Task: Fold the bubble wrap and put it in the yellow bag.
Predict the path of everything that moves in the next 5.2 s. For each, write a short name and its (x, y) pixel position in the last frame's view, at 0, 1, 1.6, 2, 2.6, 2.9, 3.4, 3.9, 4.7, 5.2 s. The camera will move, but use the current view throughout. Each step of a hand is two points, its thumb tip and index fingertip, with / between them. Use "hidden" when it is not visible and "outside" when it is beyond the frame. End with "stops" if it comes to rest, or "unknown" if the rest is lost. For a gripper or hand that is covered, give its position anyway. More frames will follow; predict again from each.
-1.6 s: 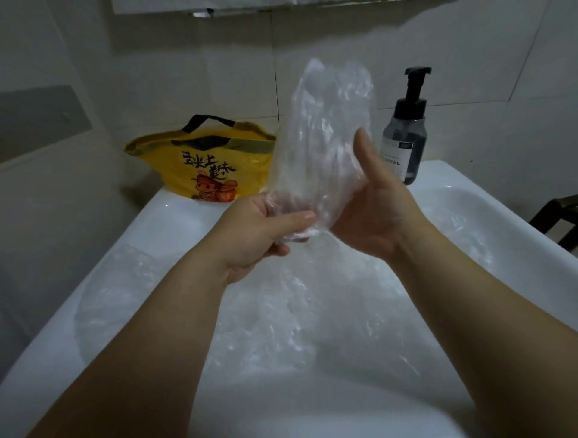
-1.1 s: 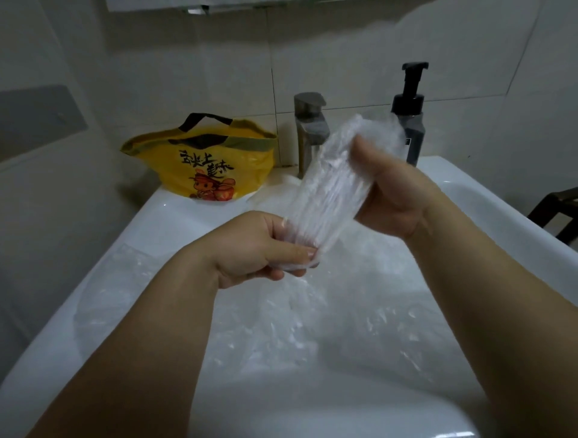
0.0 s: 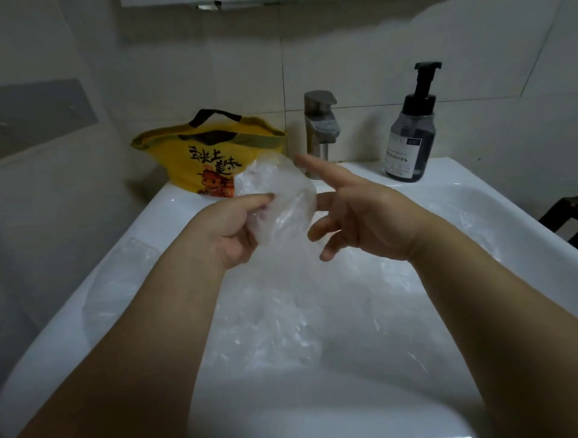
clear plastic wrap: (280, 199) (309, 185) (300, 191) (306, 203) (308, 194) (309, 197) (312, 201) (312, 206) (303, 201) (302, 188)
left hand: (280, 199)/(282, 199) (302, 212)/(317, 175) (289, 182)/(294, 161) (303, 197)/(304, 186) (283, 195)/(293, 177) (282, 197)/(288, 181) (288, 203)/(297, 193) (281, 202)/(300, 198) (294, 210)/(297, 179) (291, 186)/(296, 179)
right hand: (316, 214)/(289, 155) (304, 194)/(309, 186) (304, 184)/(301, 184) (308, 194)/(301, 195) (322, 195)/(317, 185) (330, 194)/(330, 185) (335, 194)/(327, 188) (314, 179)/(309, 200) (314, 222)/(311, 176) (316, 183)/(315, 186)

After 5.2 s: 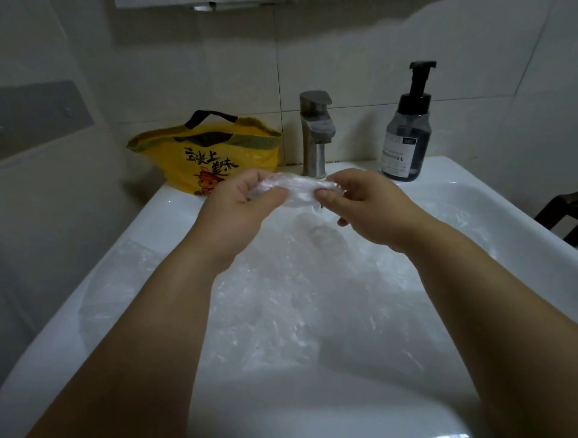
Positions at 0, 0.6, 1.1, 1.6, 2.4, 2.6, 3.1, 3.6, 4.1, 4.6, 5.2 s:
clear plastic wrap: (298, 189) (262, 182) (269, 187) (266, 190) (302, 202) (301, 199) (293, 194) (297, 197) (293, 186) (288, 186) (265, 191)
left hand: (287, 187)/(292, 179) (314, 172)/(333, 184) (259, 152)/(288, 156) (252, 154)/(269, 152) (279, 198)/(288, 189) (276, 197)/(287, 189) (282, 194)/(278, 178) (275, 194)/(284, 187) (268, 170)/(278, 171) (279, 176)/(279, 163) (276, 162)/(311, 183)
right hand: (312, 184)/(311, 186) (287, 202)/(279, 215) (285, 200)/(279, 218) (281, 200)/(275, 217) (324, 197)/(314, 192) (328, 194)/(319, 188) (321, 196)/(316, 193) (320, 205)/(314, 203) (308, 192)/(304, 192) (303, 196)/(300, 213) (284, 207)/(284, 230)

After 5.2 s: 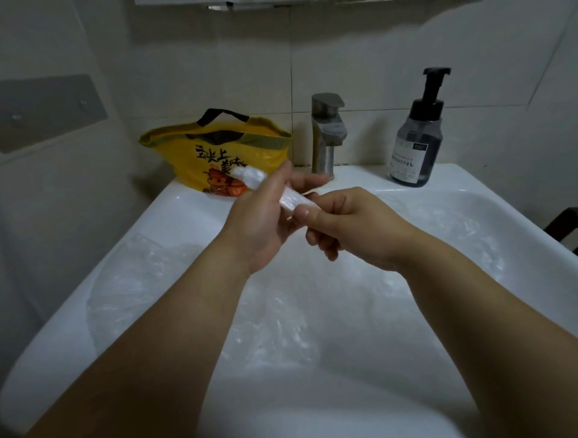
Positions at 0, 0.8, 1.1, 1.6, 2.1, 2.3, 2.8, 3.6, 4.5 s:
clear plastic wrap: (275, 191) (235, 159) (258, 110) (238, 129) hidden hidden hidden hidden hidden
clear plastic wrap: hidden hidden hidden (285, 222) (285, 222) (285, 222) (285, 222) (314, 221) (322, 214)
left hand: (287, 162)/(321, 184) (206, 126)/(233, 147) (226, 98)/(232, 110) (214, 141)/(218, 132) (203, 122)/(211, 110) (204, 120)/(207, 110) (262, 184)/(261, 172) (311, 212)/(308, 185) (304, 187)/(310, 189)
right hand: (293, 207)/(292, 229) (265, 165)/(259, 181) (293, 116)/(283, 126) (257, 119)/(256, 123) (254, 125)/(263, 137) (238, 136)/(252, 137) (255, 110)/(269, 114) (299, 184)/(310, 174) (356, 159)/(354, 170)

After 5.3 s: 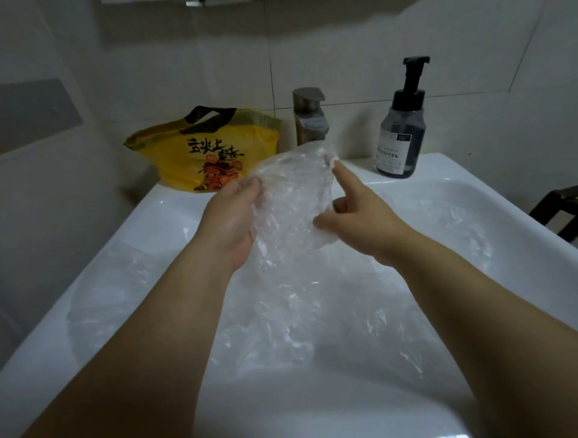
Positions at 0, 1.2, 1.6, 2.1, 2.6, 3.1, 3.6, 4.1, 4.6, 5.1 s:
clear plastic wrap: (291, 206) (312, 213) (307, 196) (303, 203) (299, 223) (323, 191) (301, 188) (303, 200) (305, 177) (315, 200)
left hand: (258, 178)/(268, 171) (305, 159)/(310, 180) (278, 175)/(290, 165) (252, 157)/(270, 165) (266, 163)/(284, 170) (297, 173)/(312, 183) (236, 156)/(246, 156) (265, 183)/(254, 151) (247, 159)/(254, 162) (291, 197)/(284, 175)
right hand: (311, 215)/(320, 152) (339, 190)/(331, 170) (344, 169)/(351, 166) (343, 163)/(329, 166) (328, 157)/(311, 168) (326, 160)/(305, 160) (358, 152)/(350, 144) (334, 202)/(327, 162) (347, 152)/(339, 149) (337, 166)/(341, 151)

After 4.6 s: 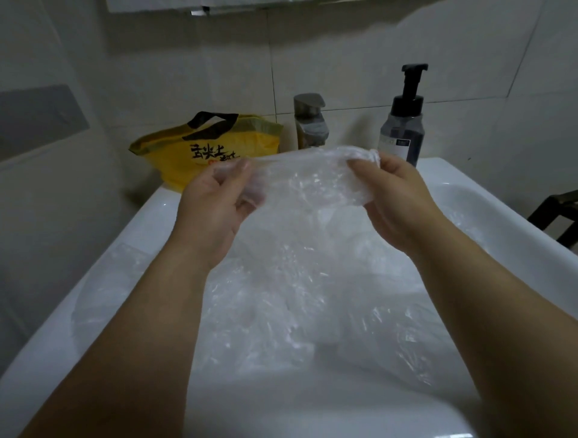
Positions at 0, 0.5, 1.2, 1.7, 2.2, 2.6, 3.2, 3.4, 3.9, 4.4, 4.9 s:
clear plastic wrap: (305, 181) (315, 204) (316, 171) (332, 191) (312, 185) (297, 193) (262, 199) (267, 205) (284, 202) (306, 218) (300, 208)
left hand: (248, 163)/(255, 166) (290, 200)/(284, 179) (316, 216)/(314, 208) (331, 235)/(329, 233) (313, 184)/(317, 192) (300, 196)/(304, 197) (242, 171)/(255, 169) (252, 188)/(258, 189) (281, 215)/(284, 200) (306, 213)/(326, 206) (298, 188)/(301, 184)
right hand: (345, 156)/(338, 154) (336, 170)/(340, 155) (331, 144)/(300, 158) (344, 148)/(319, 161) (309, 192)/(299, 199) (281, 210)/(279, 233) (297, 242)/(302, 260) (312, 230)/(296, 159) (274, 217)/(281, 233) (287, 227)/(318, 232) (299, 201)/(294, 205)

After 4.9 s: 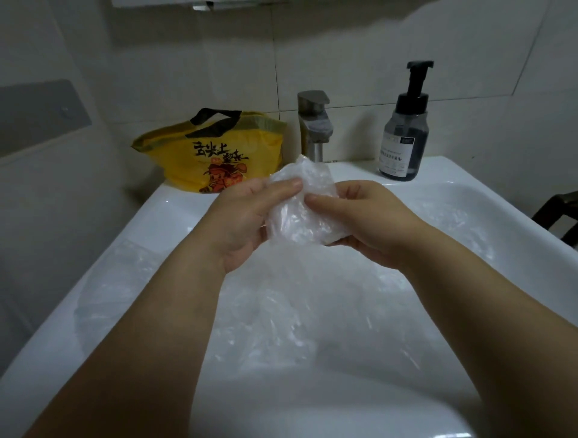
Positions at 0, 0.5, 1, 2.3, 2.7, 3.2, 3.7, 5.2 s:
clear plastic wrap: (304, 205) (305, 196) (309, 195) (304, 197) (280, 186) (285, 193) (307, 184) (308, 201)
left hand: (303, 185)/(306, 182) (292, 183)/(297, 178) (287, 189)/(298, 183) (297, 192)/(287, 171) (333, 189)/(336, 197) (271, 153)/(285, 164) (279, 169)/(278, 144) (296, 203)/(306, 200)
right hand: (304, 198)/(299, 203) (302, 205)/(298, 202) (318, 195)/(312, 201) (317, 202)/(319, 181) (299, 209)/(294, 220) (301, 201)/(297, 209) (327, 177)/(337, 152) (329, 199)/(316, 200)

